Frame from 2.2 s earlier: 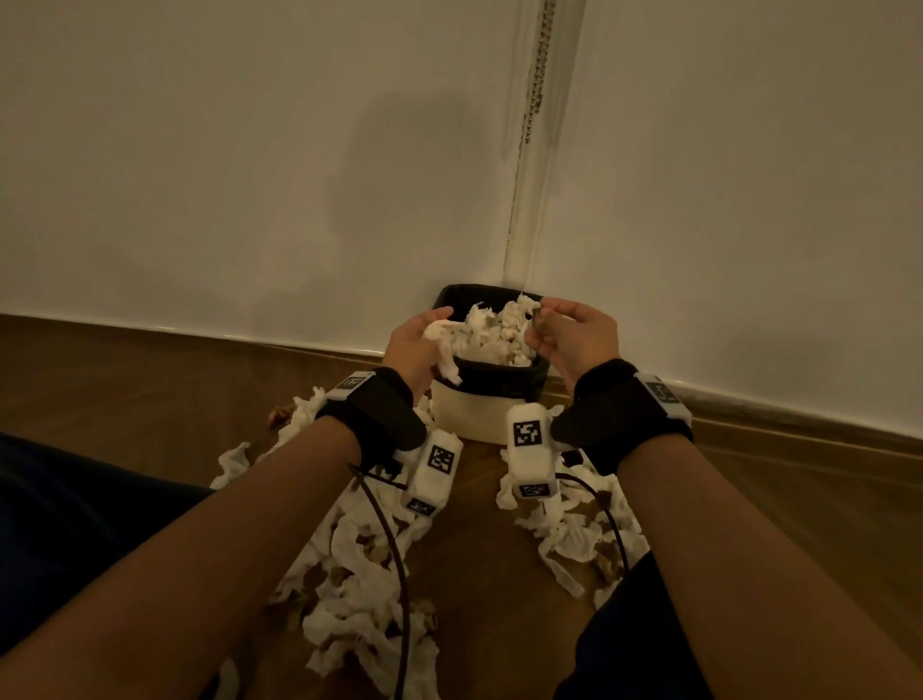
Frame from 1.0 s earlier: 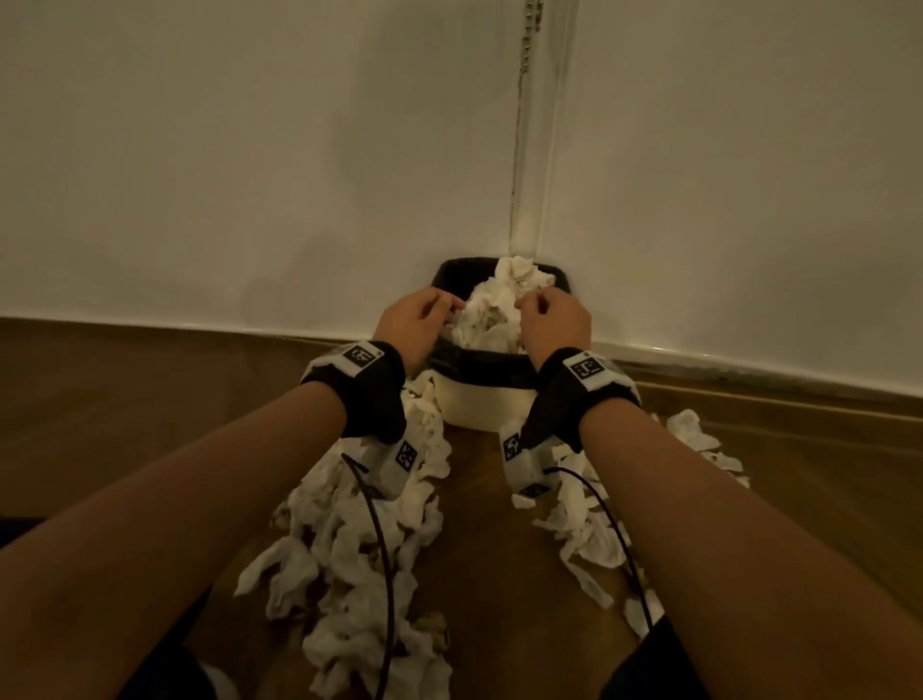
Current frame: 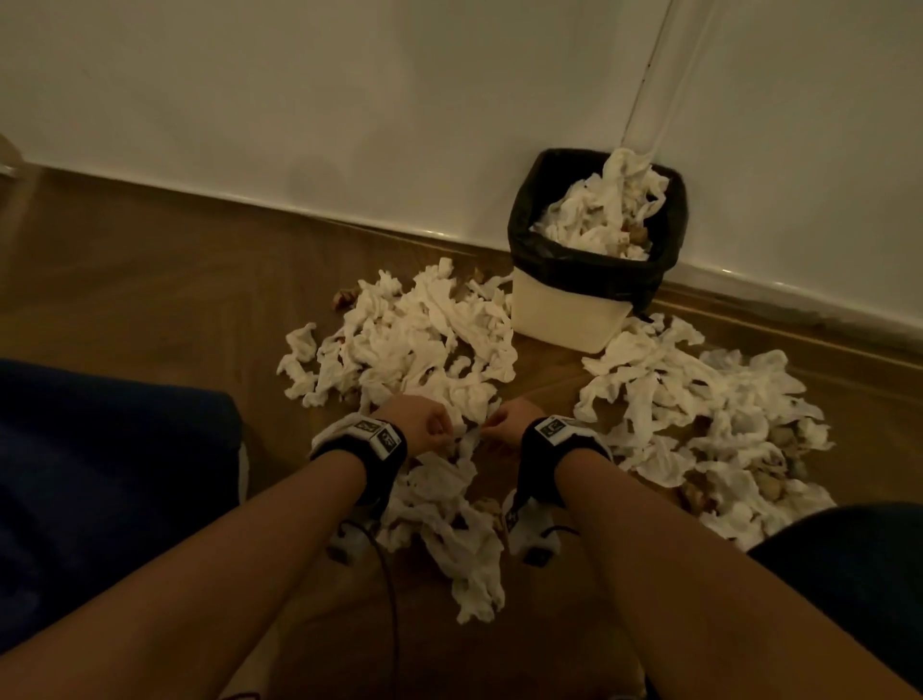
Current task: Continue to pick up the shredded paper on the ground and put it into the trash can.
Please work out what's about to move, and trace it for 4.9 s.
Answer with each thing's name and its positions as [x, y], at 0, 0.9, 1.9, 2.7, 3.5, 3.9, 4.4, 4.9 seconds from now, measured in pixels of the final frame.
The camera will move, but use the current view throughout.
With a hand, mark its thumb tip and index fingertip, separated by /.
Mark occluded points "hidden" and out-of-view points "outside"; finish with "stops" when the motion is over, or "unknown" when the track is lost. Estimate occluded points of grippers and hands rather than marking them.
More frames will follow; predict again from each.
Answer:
bunch of torn white tissue: [461, 400] [458, 403] [484, 321] [574, 210] [547, 241] stops
crumpled white tissue strip: hidden hidden hidden hidden [479, 399] [484, 401] [471, 400] [475, 313]
left hand: [452, 437]/[446, 431] [435, 399]/[435, 375] [436, 308]/[463, 288] [567, 207]/[534, 173] [461, 375]/[473, 376] [494, 412]/[484, 385] [457, 388]/[462, 373] [453, 299]/[456, 282]
right hand: [476, 433]/[483, 438] [472, 432]/[501, 409] [520, 334]/[516, 335] [633, 216]/[640, 218] [494, 378]/[499, 387] [466, 444]/[515, 414] [512, 423]/[516, 434] [533, 326]/[528, 321]

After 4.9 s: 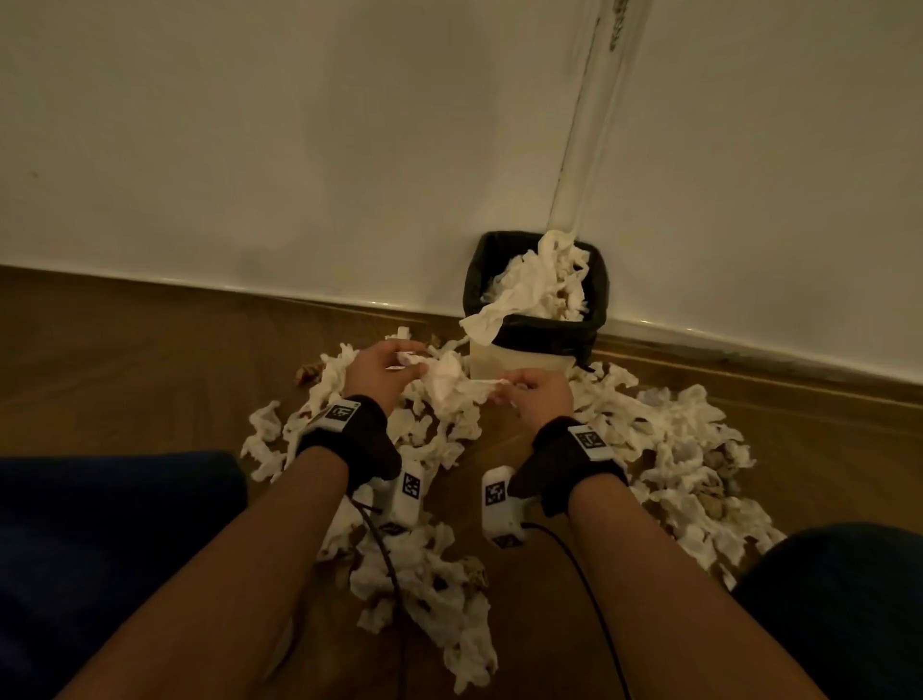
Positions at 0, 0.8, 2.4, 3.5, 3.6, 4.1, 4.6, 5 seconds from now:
bunch of torn white tissue: [500, 309] [516, 288] hidden hidden hidden hidden hidden hidden
crumpled white tissue strip: [448, 378] [530, 281] [536, 286] hidden hidden hidden hidden hidden
bunch of white and brown paper scraps: hidden hidden hidden hidden hidden hidden [432, 507] [429, 473]
brown paper wad with white tissue: hidden hidden hidden hidden hidden [473, 538] [485, 515] [497, 468]
left hand: [426, 367]/[428, 352] [520, 324]/[506, 303] [529, 284]/[524, 287] [424, 506]/[424, 498] [427, 504]/[421, 496] [433, 523]/[425, 502] [435, 507]/[439, 505] [426, 463]/[425, 445]
right hand: [499, 385]/[494, 380] [544, 288]/[544, 274] [548, 277]/[547, 292] [456, 567]/[480, 551] [453, 581]/[481, 558] [466, 550]/[475, 539] [475, 506]/[476, 501] [508, 452]/[500, 454]

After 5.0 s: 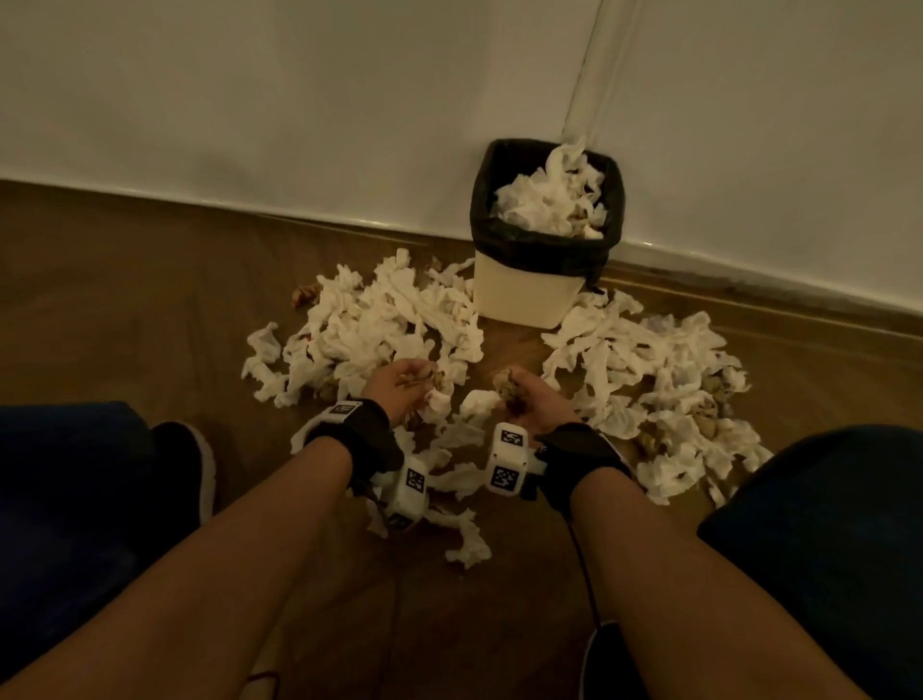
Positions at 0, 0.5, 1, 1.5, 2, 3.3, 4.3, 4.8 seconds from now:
bunch of white and brown paper scraps: [431, 393] [438, 290] [477, 159] [518, 172] [524, 194] hidden hidden hidden
brown paper wad with white tissue: [499, 388] [549, 290] [627, 132] [538, 149] [535, 194] [527, 199] stops
curled white paper strip: hidden hidden hidden hidden hidden hidden [338, 409] [342, 433]
left hand: [429, 383]/[427, 367] [427, 289]/[425, 277] [471, 153]/[462, 150] [505, 174]/[512, 167] [523, 194]/[522, 200] [409, 449]/[402, 445] [355, 436]/[359, 410] [338, 451]/[336, 441]
right hand: [511, 372]/[503, 374] [568, 279]/[558, 277] [647, 128]/[635, 122] [537, 141]/[533, 146] [541, 201]/[538, 199] [456, 453]/[459, 449] [480, 428]/[484, 438] [485, 443]/[466, 424]

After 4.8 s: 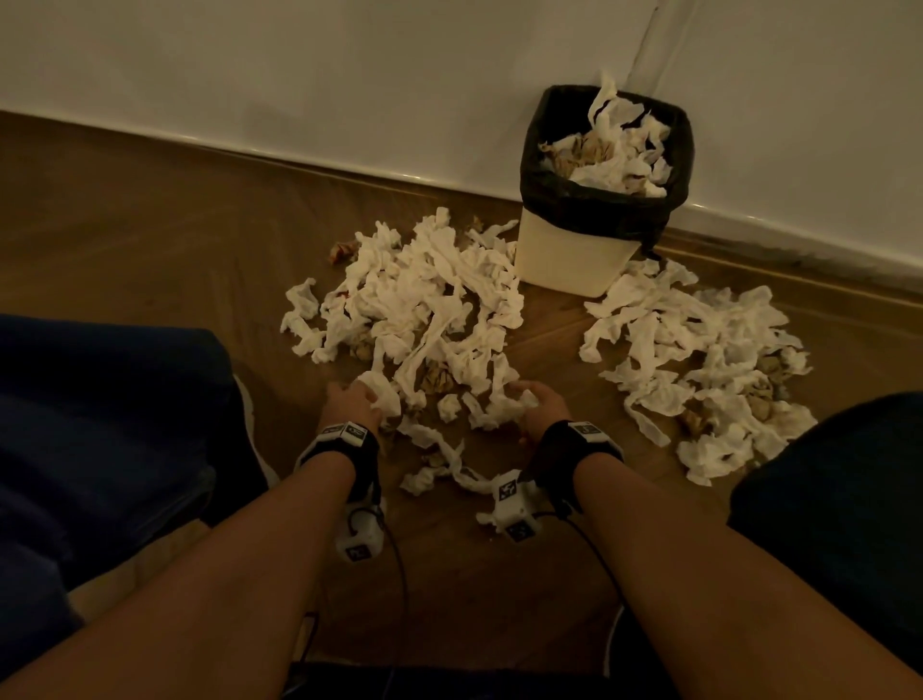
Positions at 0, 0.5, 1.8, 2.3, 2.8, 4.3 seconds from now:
curled white paper strip: [378, 393] [369, 380] [440, 279] [493, 243] [615, 136] [594, 142]
small crumpled white tissue: [509, 407] [505, 405] [547, 297] [648, 190] [704, 174] [621, 165]
left hand: [373, 410]/[371, 401] [402, 391]/[377, 405] [458, 265]/[441, 264] [480, 217]/[496, 219] [619, 91]/[659, 90] [608, 156]/[595, 175]
right hand: [522, 411]/[503, 391] [510, 389]/[504, 405] [548, 298]/[549, 268] [648, 203]/[639, 170] [733, 171]/[716, 155] [617, 203]/[609, 198]

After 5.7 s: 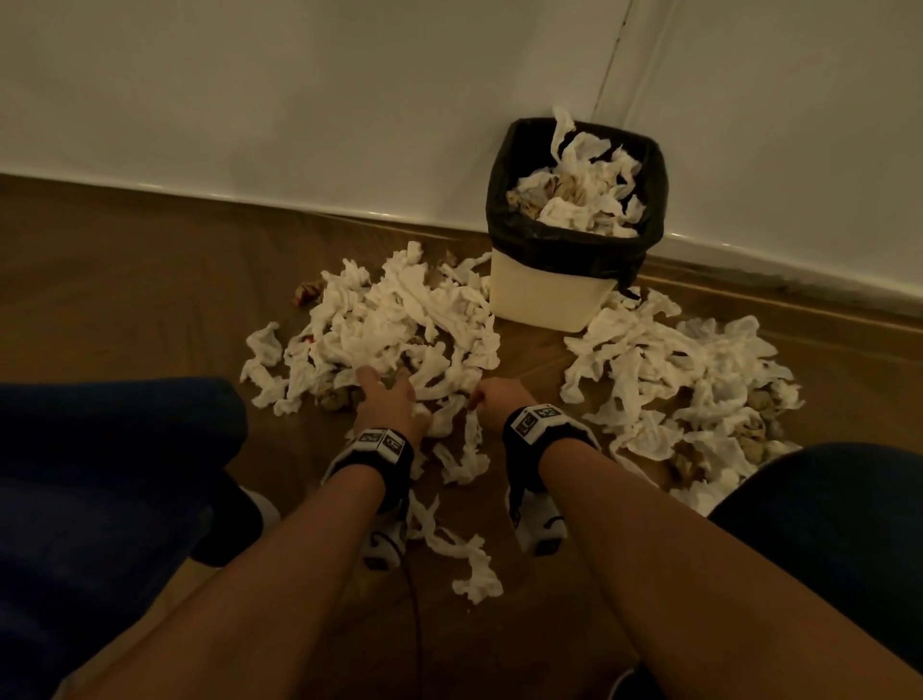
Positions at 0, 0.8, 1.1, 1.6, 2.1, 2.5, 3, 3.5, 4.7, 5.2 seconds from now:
handful of white paper shreds: [418, 378] [403, 382] [415, 364] [439, 327] [470, 248] [545, 183] [572, 169] [559, 192] hidden hidden
small clump of white paper shreds: [464, 384] [469, 421] [488, 398] [527, 325] [677, 241] [654, 203] [621, 177] [598, 197] hidden hidden
left hand: [424, 416]/[411, 399] [403, 387]/[396, 361] unknown
right hand: [480, 402]/[473, 406] [476, 430]/[477, 432] [484, 401]/[469, 391] [512, 303]/[503, 290] [671, 218]/[661, 214] [673, 206]/[646, 181] [613, 189]/[631, 182] [589, 217]/[587, 222] [500, 345]/[512, 359] [487, 404]/[493, 381]

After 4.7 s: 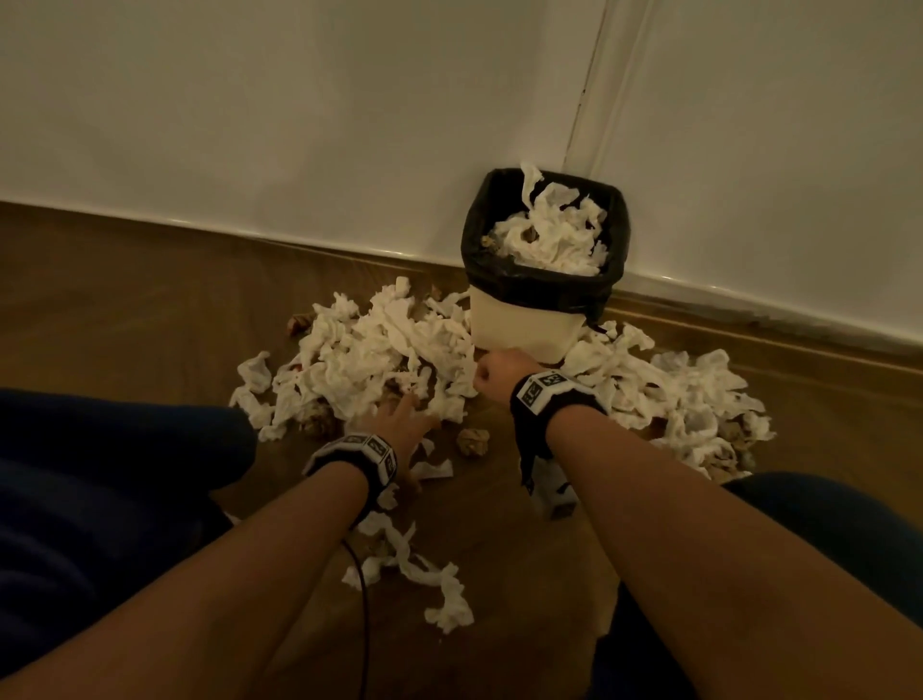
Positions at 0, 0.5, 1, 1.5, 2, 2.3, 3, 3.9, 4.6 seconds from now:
wad of white paper shreds: [418, 378] [420, 394] [387, 368] [403, 358] [455, 273] [513, 223] [555, 223] [539, 237] hidden
small white paper scrap: hidden hidden [462, 395] [493, 377] [557, 293] [616, 244] [580, 240] hidden hidden
left hand: [418, 488]/[435, 419] [406, 408]/[414, 383] [374, 368]/[381, 354] [393, 361]/[412, 342] [436, 245]/[445, 240] [497, 210]/[511, 189] [546, 245]/[540, 227] [515, 235]/[520, 247] [392, 411]/[405, 410]
right hand: [476, 375]/[488, 389] [465, 433]/[473, 410] [456, 439]/[437, 425] [471, 381]/[478, 376] [564, 263]/[546, 289] [613, 251]/[589, 230] [599, 232]/[594, 237] [544, 280]/[556, 282] [441, 375]/[434, 371]

